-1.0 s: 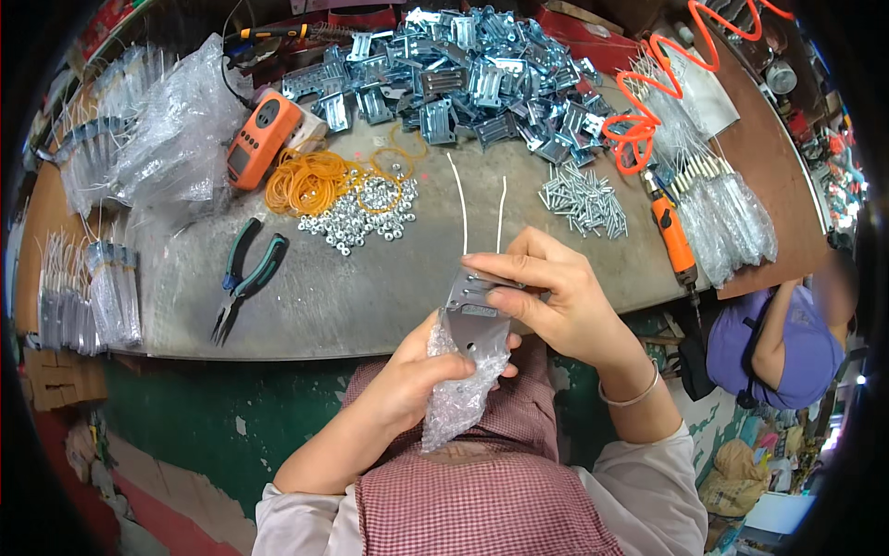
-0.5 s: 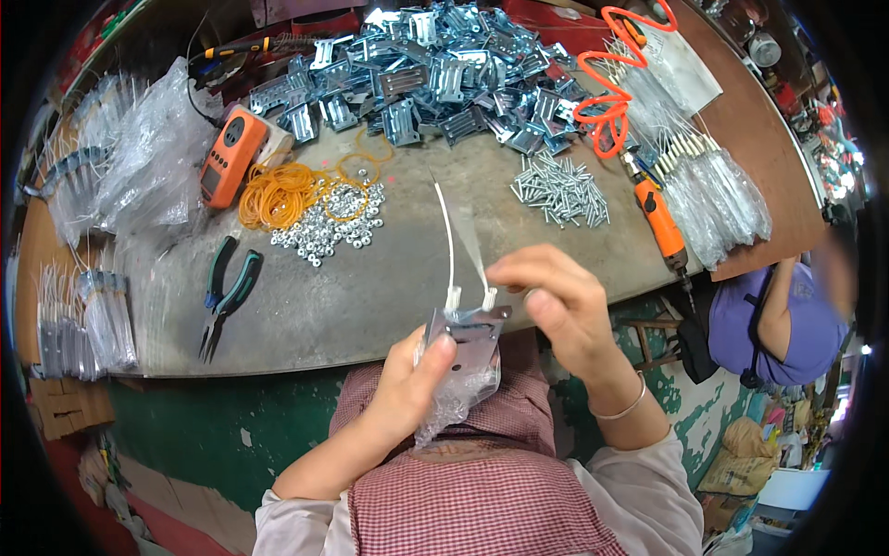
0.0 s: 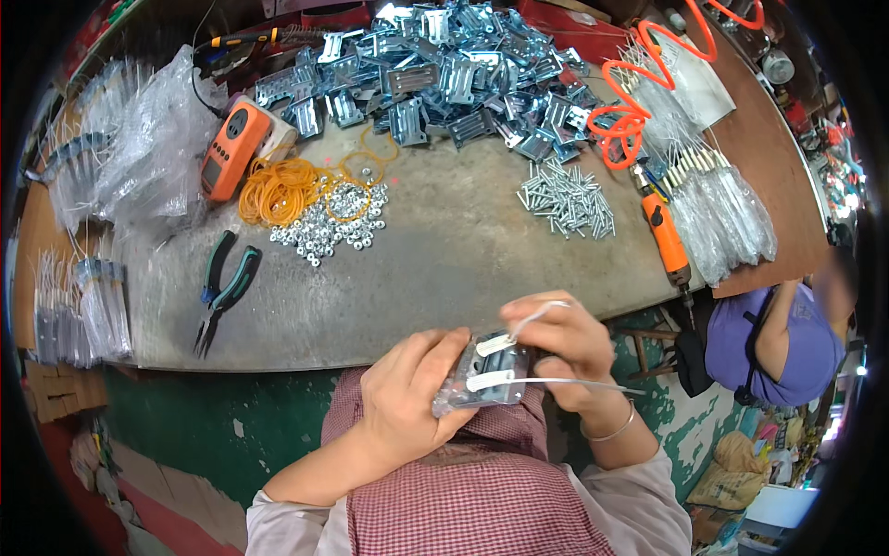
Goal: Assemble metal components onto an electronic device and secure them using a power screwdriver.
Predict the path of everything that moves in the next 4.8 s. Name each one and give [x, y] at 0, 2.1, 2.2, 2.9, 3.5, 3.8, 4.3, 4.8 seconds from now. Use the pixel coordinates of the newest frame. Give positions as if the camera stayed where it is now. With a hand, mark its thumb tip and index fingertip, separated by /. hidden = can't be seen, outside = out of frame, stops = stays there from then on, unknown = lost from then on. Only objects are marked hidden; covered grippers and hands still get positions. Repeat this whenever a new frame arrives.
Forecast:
bubble-wrapped heating element with white wires: [479, 378] [456, 368] [455, 371] [463, 379] [482, 326] [489, 319] [491, 323] [496, 325]
ribbed metal bracket: [500, 386] [455, 306] [454, 307] [458, 306] [488, 274] [496, 265] [495, 258] [493, 247]
ribbed metal bracket: hidden hidden hidden hidden hidden hidden [446, 259] [474, 251]
small silver screws: hidden [516, 323] [510, 324] [445, 330] hidden hidden hidden hidden
left hand: [483, 393]/[465, 333] [420, 312]/[478, 329] [428, 314]/[485, 331] [465, 363]/[476, 330] [493, 373]/[467, 309] [416, 154]/[407, 157] [416, 248]/[417, 234] [450, 246]/[446, 235]
right hand: [545, 347]/[525, 317] [525, 322]/[525, 307] [523, 328]/[522, 315] [469, 331]/[468, 322] [458, 353]/[497, 257] [478, 345]/[507, 258] stops

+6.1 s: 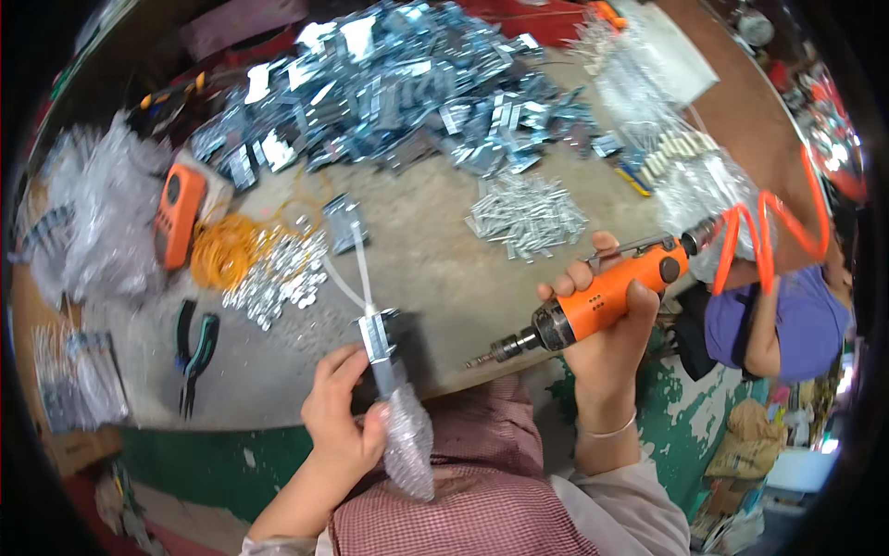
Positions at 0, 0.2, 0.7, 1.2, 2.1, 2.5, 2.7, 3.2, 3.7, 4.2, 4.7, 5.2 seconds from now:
orange power screwdriver: [611, 295] [566, 292] [549, 300] [547, 298] [547, 293] [544, 294] [544, 295] [541, 297] [539, 298] [538, 305] [545, 311] [542, 315]
small silver nut: hidden hidden hidden hidden [257, 374] [257, 374] [257, 374] [267, 378] [293, 366] [326, 351] [344, 333] hidden
left hand: [391, 399]/[363, 351] [404, 399]/[370, 349] [410, 404]/[378, 351] [410, 403]/[379, 354] [269, 363]/[263, 339] [295, 360]/[285, 351] [285, 361]/[280, 352] [310, 391]/[309, 374] [312, 376]/[306, 368] [371, 371]/[365, 358] [376, 379]/[369, 369] [381, 378]/[372, 369]
right hand: [638, 280]/[587, 227] [615, 263]/[575, 234] [592, 279]/[566, 255] [584, 270]/[557, 254] [573, 268]/[555, 246] stops

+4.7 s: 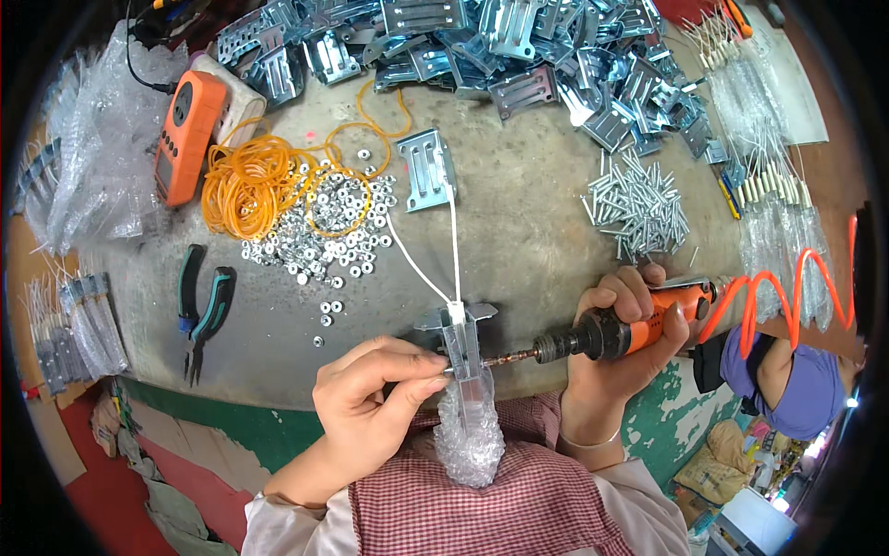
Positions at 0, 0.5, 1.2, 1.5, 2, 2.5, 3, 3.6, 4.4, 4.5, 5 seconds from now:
bubble-wrapped heating element with white wires: [471, 396] [470, 398] [474, 403] [473, 404] [466, 408] [468, 424] [488, 414] [488, 414] [488, 414] [488, 414] [467, 420]
ribbed metal bracket: [469, 345] [469, 348] [474, 349] [473, 345] [458, 352] [458, 381] [463, 370] [463, 370] [463, 370] [463, 370] [450, 364]
ribbed metal bracket: [451, 347] [453, 351] [456, 356] [452, 349] [431, 361] [442, 383] [444, 367] [444, 367] [444, 367] [444, 367] [432, 371]
small silver nut: [318, 341] [318, 341] [318, 341] [318, 341] [318, 341] [318, 341] [380, 351] [456, 359] hidden hidden hidden
left hand: [440, 377]/[434, 366] [447, 378]/[439, 368] [455, 386]/[445, 375] [481, 430]/[429, 365] [471, 446]/[420, 345] [479, 463]/[435, 374] [324, 362]/[324, 344] [445, 366]/[437, 357] [438, 375]/[432, 372] [433, 373]/[427, 370] [422, 380]/[416, 373]
right hand: [682, 310]/[664, 275] [682, 313]/[666, 275] [689, 327]/[670, 297] [696, 317]/[674, 273] [673, 315]/[649, 278] [656, 309]/[634, 280] [666, 291]/[645, 265] [672, 287]/[651, 265] [673, 293]/[647, 265] [672, 295]/[646, 268] [663, 288]/[632, 278]

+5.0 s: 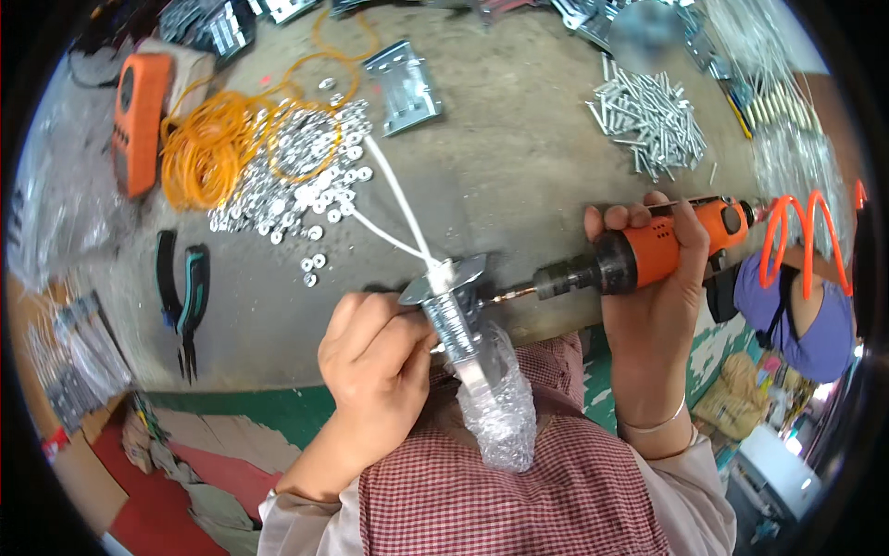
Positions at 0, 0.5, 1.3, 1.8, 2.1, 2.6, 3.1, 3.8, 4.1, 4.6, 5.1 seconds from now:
bubble-wrapped heating element with white wires: [486, 375] [469, 378] [448, 369] [416, 457] [272, 354] [209, 391] [165, 417] [364, 384] [357, 401] [181, 314] [364, 491]
orange power screwdriver: [656, 252] [649, 259] [765, 204] [758, 196] stops
ribbed metal bracket: [460, 314] [449, 312] [450, 318] [532, 528] [438, 521] [324, 489] [232, 469] [354, 487] [376, 505] hidden hidden
ribbed metal bracket: [439, 325] [418, 333] hidden hidden hidden hidden hidden hidden hidden hidden hidden
yellow rubber band: [304, 143] [304, 143] [304, 143] [304, 143] [304, 143] [304, 143] [305, 154] [300, 299] [308, 382] [333, 491] [397, 522]
left hand: [430, 333]/[422, 327] [413, 361]/[417, 329] [435, 390]/[374, 298] [408, 449]/[475, 411] [409, 427]/[442, 389] [214, 394]/[193, 324] [227, 434]/[243, 331] [383, 472]/[357, 339] [374, 523]/[406, 347] [281, 394]/[217, 327] [351, 427]/[322, 390]
right hand: [695, 209]/[657, 198] [683, 212]/[648, 199] [761, 206]/[755, 160] [584, 436]/[611, 389] [407, 400]/[382, 339] [336, 434]/[322, 358] [322, 188]/[327, 156] [469, 145]/[425, 195] [417, 397]/[391, 352] [462, 550]/[432, 525] outside/[262, 502]

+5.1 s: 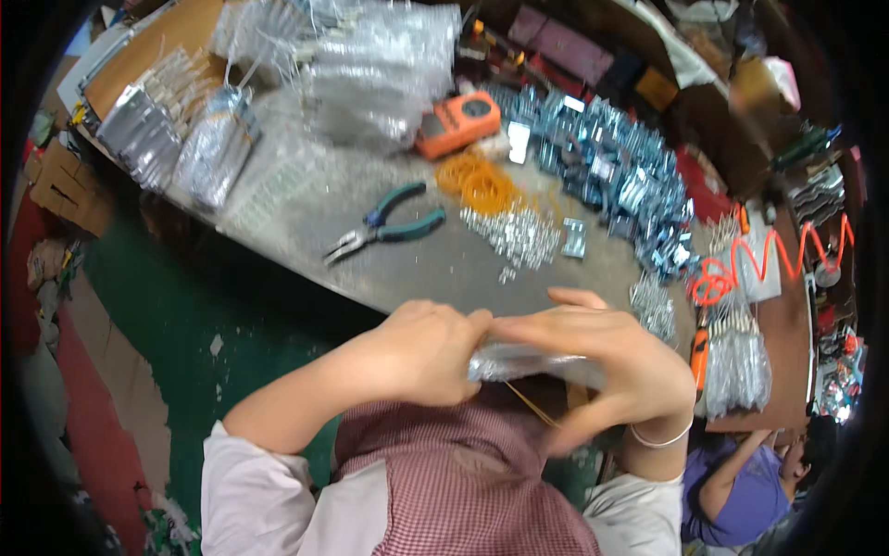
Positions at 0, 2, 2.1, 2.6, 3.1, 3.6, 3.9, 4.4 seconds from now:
bubble-wrapped heating element with white wires: [535, 364] [387, 49] [395, 44] [405, 39] [405, 39] hidden hidden hidden
bubble-wrapped heating element with white wires: hidden hidden hidden [397, 105] [621, 324] [552, 332] [552, 327] [536, 339]
ribbed metal bracket: [574, 238] [574, 238] [574, 238] [574, 238] [574, 238] [574, 238] [574, 238] [591, 279]
left hand: [464, 375]/[468, 340] [352, 75]/[359, 35] [351, 78]/[361, 39] [379, 130]/[368, 83] [586, 310]/[645, 276] [564, 359]/[589, 323] [573, 332]/[574, 288] [561, 306]/[557, 302]
right hand: [560, 431]/[520, 315] [735, 537]/[768, 504] [737, 536]/[770, 503] [736, 535]/[778, 487] [595, 335]/[624, 301] [542, 350]/[553, 322] [576, 345]/[570, 315] [602, 285]/[609, 271]

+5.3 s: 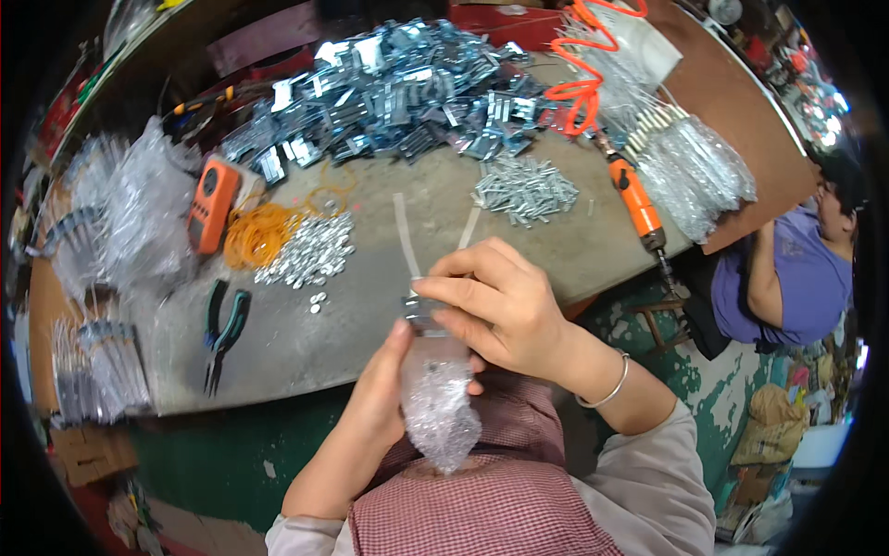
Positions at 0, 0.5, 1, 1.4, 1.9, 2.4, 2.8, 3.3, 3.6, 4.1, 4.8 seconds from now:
bubble-wrapped heating element with white wires: [438, 382] [423, 362] [430, 365] [439, 370] [417, 369] [438, 366] [439, 376] [422, 348] [431, 328] stops
ribbed metal bracket: [424, 313] [409, 296] [412, 296] [424, 307] [396, 309] [414, 299] [410, 303] [391, 288] [428, 276] [426, 279] [429, 265]
ribbed metal bracket: [282, 95] [282, 95] [282, 95] [282, 95] [282, 95] [282, 95] [282, 95] [282, 95] [282, 95] [282, 91] [410, 274]
small silver screws: hidden [528, 226] [526, 241] [454, 321] [421, 317] [440, 308] hidden hidden hidden hidden hidden
small silver screw: hidden hidden hidden [520, 237] [527, 235] [531, 234] [383, 330] hidden hidden hidden hidden
left hand: [398, 316]/[459, 329] [377, 299]/[440, 311] [386, 306]/[442, 314] [403, 316]/[453, 321] [371, 322]/[435, 329] [434, 347]/[448, 318] [443, 373]/[445, 326] [421, 339]/[425, 302] [385, 306]/[382, 276] [269, 121]/[280, 109] [381, 270]/[378, 259]
right hand: [444, 305]/[439, 290] [525, 232]/[538, 230] [537, 252]/[544, 248] [475, 329]/[485, 325] [500, 277]/[514, 267] [543, 236]/[550, 233] [431, 341]/[426, 331] [416, 365]/[412, 298] [426, 353]/[440, 264] [431, 356]/[440, 272] [439, 349]/[446, 265]

